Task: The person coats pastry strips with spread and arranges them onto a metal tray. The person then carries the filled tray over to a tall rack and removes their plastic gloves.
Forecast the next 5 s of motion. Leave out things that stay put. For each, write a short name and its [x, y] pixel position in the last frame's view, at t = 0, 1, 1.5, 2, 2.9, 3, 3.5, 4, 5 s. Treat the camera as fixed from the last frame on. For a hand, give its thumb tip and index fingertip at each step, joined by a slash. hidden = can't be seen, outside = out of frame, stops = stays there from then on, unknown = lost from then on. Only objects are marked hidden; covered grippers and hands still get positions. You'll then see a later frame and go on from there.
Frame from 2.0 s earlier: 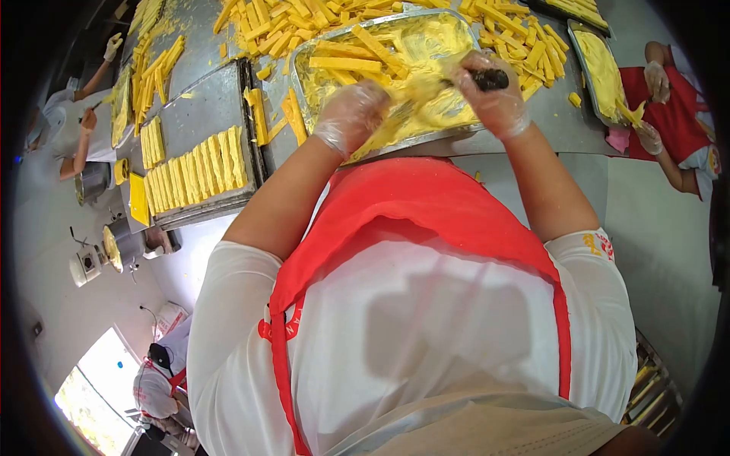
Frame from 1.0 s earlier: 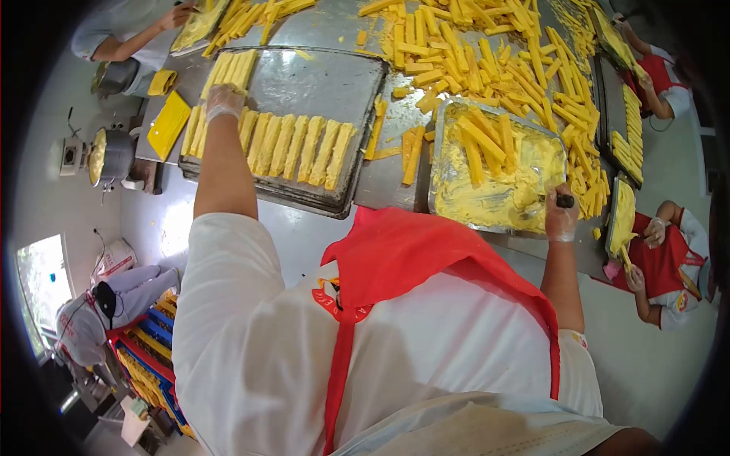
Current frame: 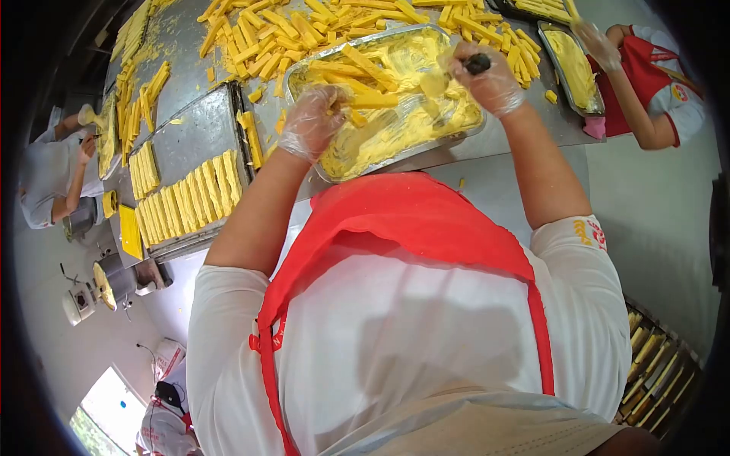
black-handled spatula: [459, 72] [451, 72] [440, 89] [460, 87] [466, 62] [438, 49] [480, 71] [458, 87] [453, 89]
yellow pastry strip: [367, 101] [405, 100] [387, 103] [146, 148] [156, 157] stops
yellow pastry strip: hidden hidden hidden hidden [333, 70] [333, 71] [301, 63] [397, 104] [341, 96]
left hand: [342, 113]/[343, 96] [382, 127]/[387, 113] [377, 119]/[368, 111] [148, 164]/[145, 165] [301, 79]/[298, 70] [307, 82]/[305, 72] [282, 88]/[281, 71] [374, 117]/[364, 100] [307, 114]/[304, 105]
right hand: [448, 61]/[455, 62] [438, 65]/[444, 61] [434, 88]/[441, 91] [453, 81]/[457, 80] [449, 58]/[457, 57] [433, 47]/[439, 44] [476, 65]/[473, 68] [451, 86]/[460, 80] [443, 84]/[448, 87]

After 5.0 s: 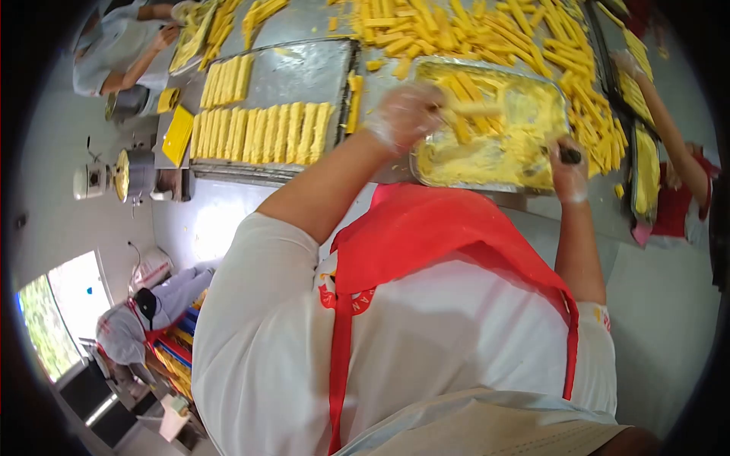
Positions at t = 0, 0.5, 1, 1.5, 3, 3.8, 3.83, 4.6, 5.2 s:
black-handled spatula: [559, 153] [551, 151] [551, 159] [523, 114] [558, 137] [559, 139] [559, 139] [543, 175] [547, 192]
yellow pastry strip: [470, 111] [252, 73] stops
yellow pastry strip: hidden hidden [486, 108] [481, 119] [505, 120] [256, 68] [258, 69] [262, 74] [262, 74]
left hand: [438, 111]/[438, 102] [239, 87]/[233, 83] [465, 84]/[474, 80] [457, 105]/[463, 97] [493, 130]/[491, 111] [251, 86]/[243, 87] [251, 91]/[244, 90] [438, 105]/[439, 99] [444, 126]/[449, 108]
right hand: [553, 144]/[556, 148] [546, 143]/[550, 145] [545, 151]/[551, 151] [515, 106]/[517, 107] [555, 129]/[560, 132] [555, 131]/[557, 133] [555, 131]/[557, 133] [547, 170]/[552, 169] [545, 204]/[550, 196]

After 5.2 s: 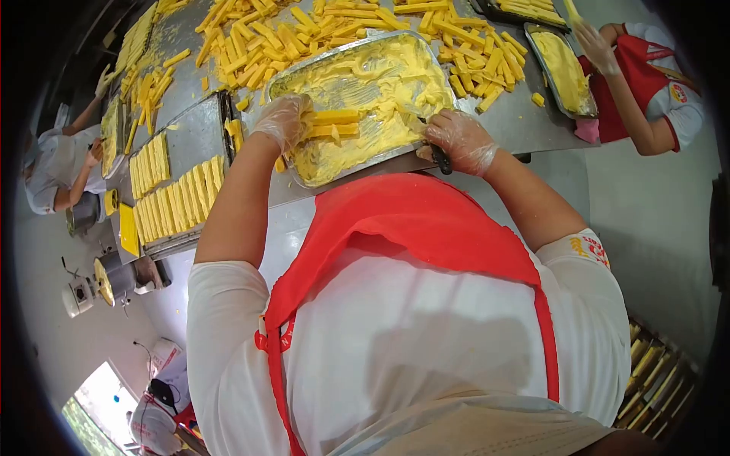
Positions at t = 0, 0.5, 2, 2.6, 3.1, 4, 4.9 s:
black-handled spatula: [427, 137] [404, 90] [377, 88] [430, 73] [423, 76] [411, 80] [405, 65]
yellow pastry strip: [333, 116] [314, 98] [341, 108] [312, 137] [172, 147] stops
yellow pastry strip: [333, 131] [333, 131] [333, 131] [333, 131] [333, 131] [327, 102] [346, 114]
left hand: [302, 129]/[302, 111] [290, 106]/[286, 91] [318, 114]/[309, 99] [298, 130]/[299, 119] [167, 170]/[158, 167] [296, 116]/[299, 100] [319, 130]/[323, 114]
right hand: [431, 150]/[432, 139] [395, 95]/[405, 91] [365, 87]/[374, 85] [419, 71]/[423, 71] [411, 71]/[414, 71] [409, 74]/[410, 68] [392, 63]/[398, 60]

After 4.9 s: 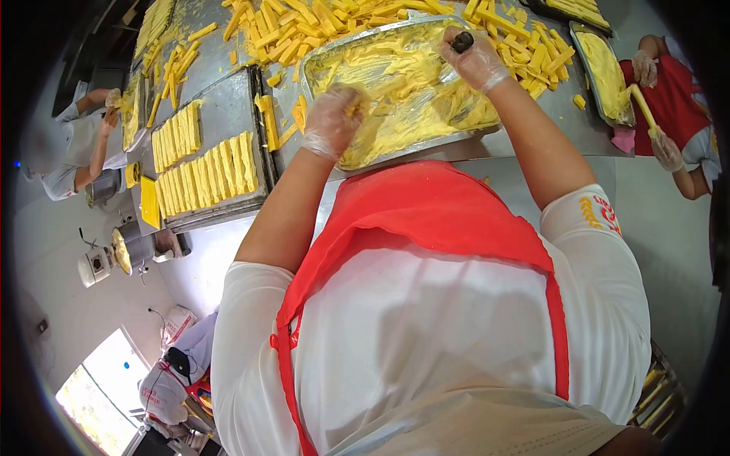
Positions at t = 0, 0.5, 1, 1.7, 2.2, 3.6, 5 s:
black-handled spatula: [452, 52] [405, 85] [435, 80] [415, 86] [419, 85] [425, 101] [461, 76]
yellow pastry strip: [386, 97] [379, 104] [201, 121] stops
yellow pastry strip: hidden hidden hidden hidden outside [381, 95] [180, 120]
left hand: [357, 113]/[362, 96] [347, 113]/[343, 103] [198, 140]/[193, 144] [268, 14]/[257, 13] outside [360, 104]/[349, 84] [203, 124]/[197, 126]
right hand: [438, 49]/[444, 47] [402, 81]/[414, 78] [425, 75]/[426, 73] [413, 77]/[416, 74] [416, 81]/[423, 77] [421, 90]/[419, 84] [452, 73]/[457, 72]

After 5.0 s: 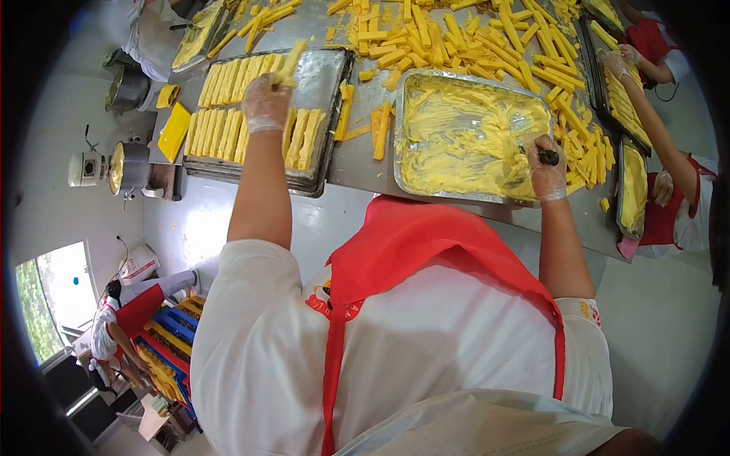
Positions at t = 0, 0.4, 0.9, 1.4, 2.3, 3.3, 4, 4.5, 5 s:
black-handled spatula: [536, 154] [530, 156] [517, 150] [532, 145] [511, 165] [538, 153] [518, 211] hidden hidden
yellow pastry strip: [291, 63] [281, 74] hidden hidden [283, 79] stops
yellow pastry strip: hidden hidden hidden [456, 1] [457, 148] [460, 143] [287, 82] [278, 83] [278, 83]
metal tray filled with coated strips: outside outside outside outside outside outside outside outside [278, 16]
left hand: [292, 80]/[281, 79] [278, 53]/[268, 44] outside outside [438, 152]/[431, 134] [439, 153]/[434, 140] [269, 99]/[262, 90] [177, 236]/[174, 232] [258, 336]/[255, 335]
right hand: [530, 149]/[534, 150] [525, 147]/[528, 149] [517, 144]/[521, 146] [528, 144]/[535, 144] [511, 160]/[515, 155] [533, 153]/[539, 152] [561, 228]/[558, 199] [389, 20]/[378, 17] outside

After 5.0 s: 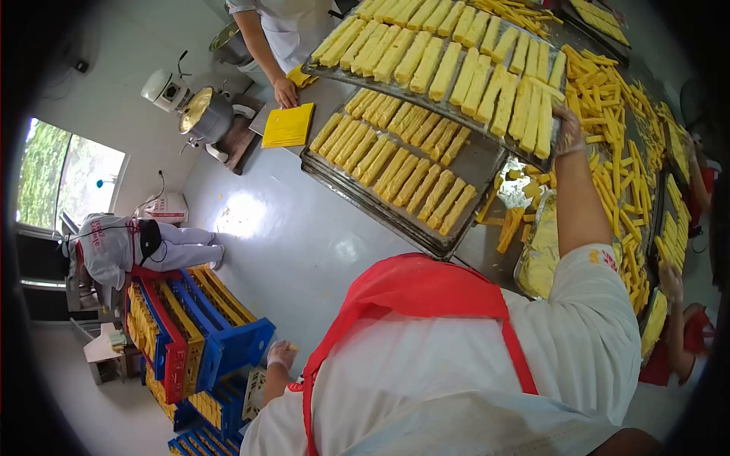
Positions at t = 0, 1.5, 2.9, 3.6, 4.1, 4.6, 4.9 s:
metal tray filled with coated strips: [443, 66] outside [479, 454] outside outside hidden hidden
left hand: [293, 352]/[289, 349] [367, 265]/[368, 261] [525, 351]/[526, 344] [501, 342]/[499, 335] [488, 341]/[485, 332] [464, 345]/[464, 339] [423, 318]/[424, 313]
right hand: [544, 100]/[532, 94] outside [461, 444]/[461, 444] [492, 448]/[491, 449] [497, 448]/[496, 447] outside outside/[463, 455]

